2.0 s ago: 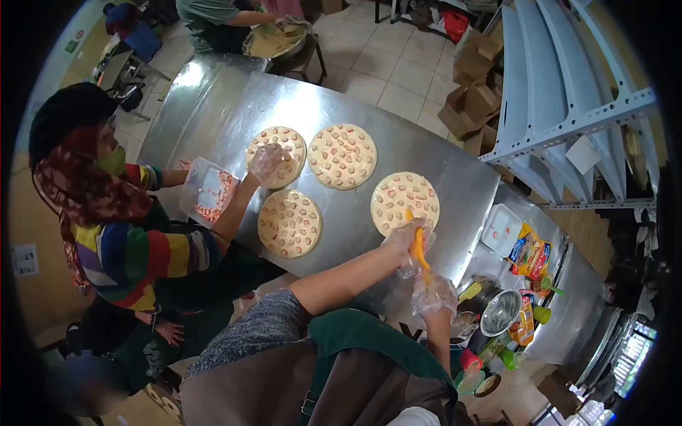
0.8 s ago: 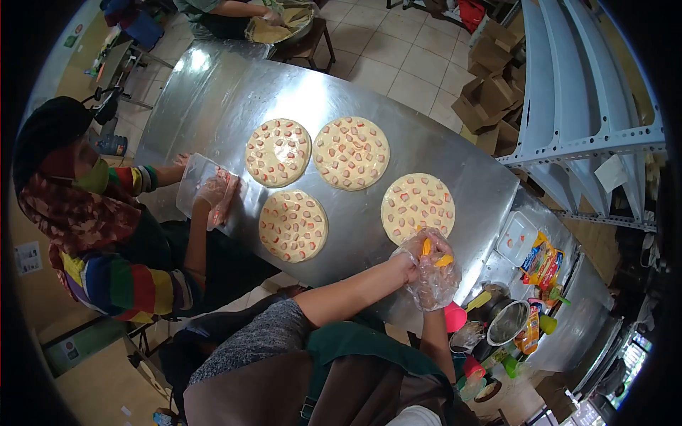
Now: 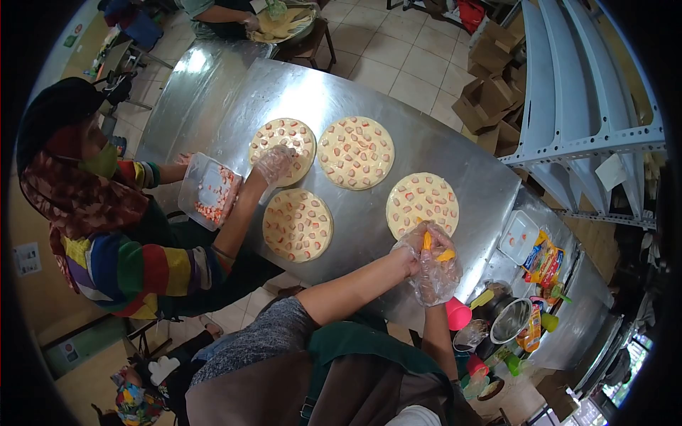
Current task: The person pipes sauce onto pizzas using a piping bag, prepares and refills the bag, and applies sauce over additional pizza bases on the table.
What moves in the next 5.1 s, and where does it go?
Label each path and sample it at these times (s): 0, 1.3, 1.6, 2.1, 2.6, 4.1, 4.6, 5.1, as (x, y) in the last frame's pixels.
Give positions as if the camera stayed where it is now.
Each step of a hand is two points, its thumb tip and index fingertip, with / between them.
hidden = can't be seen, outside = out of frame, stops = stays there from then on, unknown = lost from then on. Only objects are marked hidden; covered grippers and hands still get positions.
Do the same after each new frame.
piping bag of orange sauce: (432, 248) (434, 215) (423, 203) (415, 203) (417, 215) (435, 211) (453, 193) (458, 190)
left hand: (430, 221)/(437, 230) (425, 198)/(441, 209) (416, 184)/(433, 197) (405, 186)/(418, 197) (409, 206)/(422, 210) (433, 199)/(439, 209) (450, 189)/(453, 194) (450, 187)/(460, 193)
right hand: (424, 251)/(436, 234) (429, 214)/(429, 212) (419, 199)/(420, 201) (412, 199)/(413, 203) (416, 208)/(416, 212) (442, 201)/(439, 209) (454, 184)/(450, 194) (458, 187)/(454, 197)

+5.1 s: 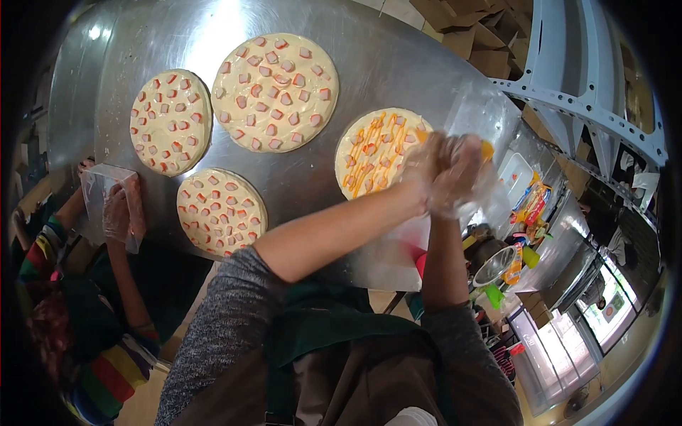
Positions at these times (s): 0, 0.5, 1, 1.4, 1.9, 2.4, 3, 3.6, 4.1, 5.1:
piping bag of orange sauce: (452, 151) (438, 190) (427, 219) (438, 217) (452, 203) (458, 206) (450, 230) (466, 210) (448, 224) (422, 177)
left hand: (437, 140)/(451, 147) (437, 188)/(439, 176) (435, 219)/(428, 214) (440, 204)/(441, 213) (449, 188)/(452, 204) (450, 191)/(456, 206) (455, 223)/(452, 231) (457, 192)/(465, 201) (437, 206)/(448, 212) (418, 168)/(429, 166)
right hand: (457, 155)/(447, 167) (457, 184)/(447, 196) (451, 222)/(442, 233) (460, 211)/(450, 225) (477, 194)/(465, 211) (484, 198)/(471, 217) (481, 229)/(466, 246) (495, 202)/(480, 220) (477, 217)/(464, 234) (441, 169)/(433, 174)

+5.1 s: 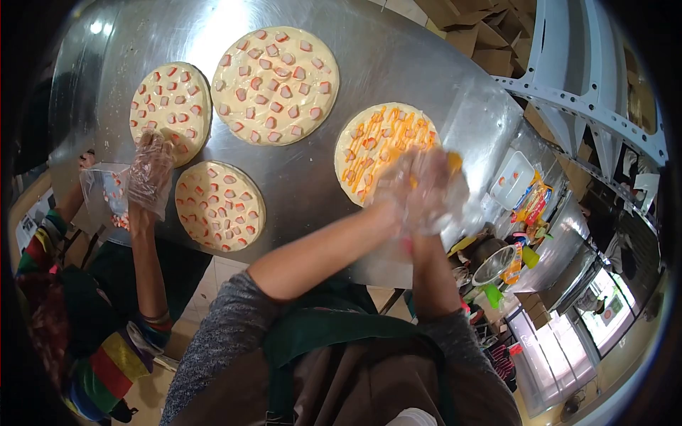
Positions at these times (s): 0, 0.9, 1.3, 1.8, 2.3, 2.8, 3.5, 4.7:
piping bag of orange sauce: (422, 173) (406, 224) (394, 349) (323, 373) (315, 395) (274, 247) (229, 45) (248, 79)
left hand: (419, 163)/(429, 162) (395, 205)/(405, 206) (394, 309)/(398, 307) (286, 349)/(293, 360) (302, 349)/(328, 354) (239, 228)/(289, 220) (202, 59)/(237, 46) (208, 86)/(248, 74)
right hand: (442, 164)/(433, 169) (398, 224)/(403, 218) (388, 386)/(401, 374) (348, 395)/(353, 375) outside (306, 261)/(290, 293) (230, 18)/(223, 48) (263, 50)/(261, 80)

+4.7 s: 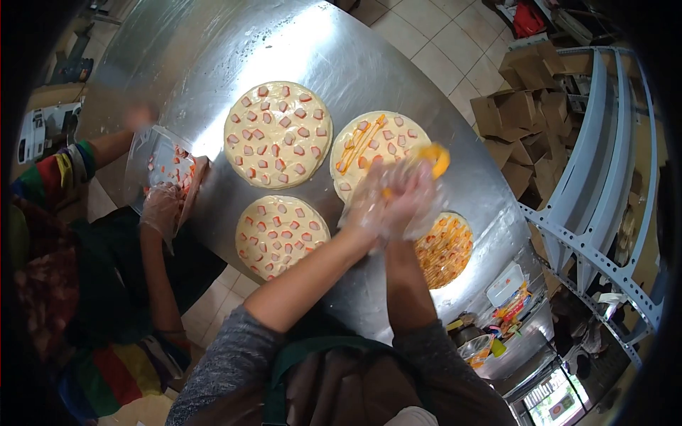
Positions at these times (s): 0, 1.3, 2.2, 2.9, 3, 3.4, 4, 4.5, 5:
piping bag of orange sauce: (408, 176) (405, 213) (457, 169) (428, 223) (423, 235) (448, 210) (438, 231) (444, 231) (452, 228)
left hand: (376, 160)/(400, 165) (399, 196)/(407, 194) (432, 159)/(449, 167) (421, 221)/(426, 219) (413, 228)/(418, 225) (429, 202)/(440, 219) (413, 233)/(412, 232) (430, 225)/(438, 234) (433, 219)/(442, 237)
right hand: (431, 163)/(418, 182) (400, 217)/(403, 213) (477, 166)/(465, 185) (458, 210)/(445, 229) (456, 214)/(444, 231) (470, 206)/(456, 225) (461, 221)/(448, 235) (466, 226)/(453, 242) (472, 226)/(456, 244)

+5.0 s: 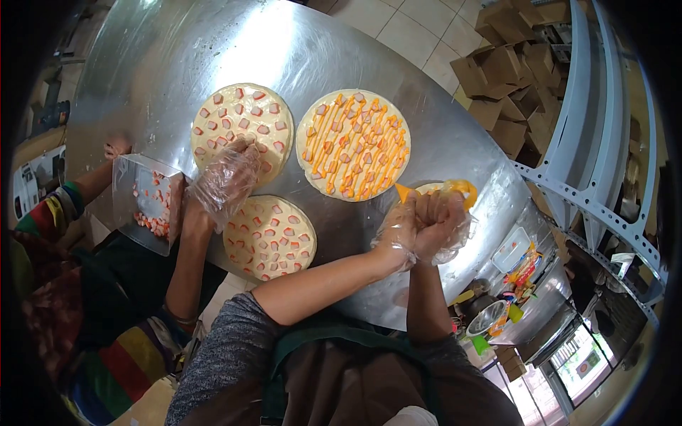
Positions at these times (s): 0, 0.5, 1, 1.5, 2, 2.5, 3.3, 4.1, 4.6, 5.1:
piping bag of orange sauce: (434, 201) (416, 135) (407, 101) (385, 124) (354, 189) (323, 328) (363, 417) (310, 410) (302, 359) (301, 356)
left hand: (412, 194)/(427, 211) (383, 132)/(410, 141) (375, 95)/(410, 111) (348, 121)/(382, 131) (318, 188)/(343, 188) (329, 345)/(379, 325) (360, 419)/(369, 415) (294, 394)/(296, 398) (269, 326)/(276, 334) (316, 347)/(316, 350)
right hand: (453, 197)/(439, 218) (427, 130)/(417, 147) (423, 81)/(415, 108) (407, 109)/(395, 136) (338, 195)/(348, 198) (323, 376)/(332, 368) (354, 425)/(355, 418) outside/(340, 421) (340, 392)/(354, 388) (301, 349)/(301, 328)

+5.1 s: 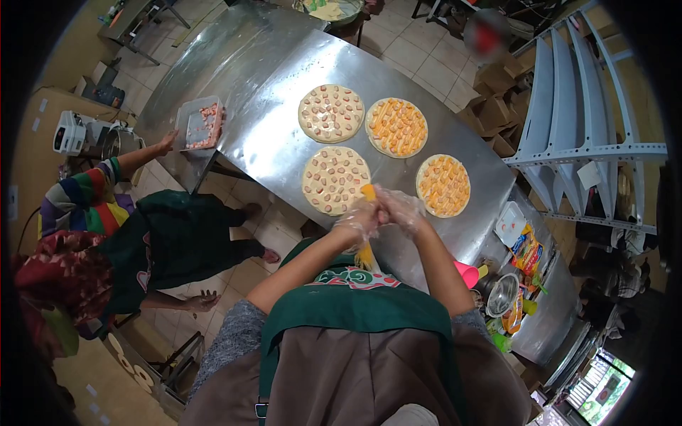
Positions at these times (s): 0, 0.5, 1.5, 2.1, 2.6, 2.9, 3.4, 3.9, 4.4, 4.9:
piping bag of orange sauce: (368, 224) (352, 187) (303, 210) (327, 197) (336, 201) (333, 198) (328, 191) (334, 196) (311, 180) (316, 184)
left hand: (383, 206)/(380, 217) (365, 212)/(359, 217) (92, 219)/(86, 226) (77, 252)/(65, 267) (74, 250)/(60, 268) (90, 173)/(83, 171) (328, 205)/(327, 214) (340, 224)/(329, 224) (316, 207)/(312, 209) (299, 201)/(301, 196)
right hand: (377, 191)/(371, 197) (337, 158)/(338, 158) (301, 184)/(306, 194) (317, 184)/(319, 194) (325, 181)/(325, 191) (326, 170)/(323, 184) (327, 152)/(323, 160) (320, 156)/(323, 163) (297, 156)/(305, 160) (314, 167)/(329, 165)

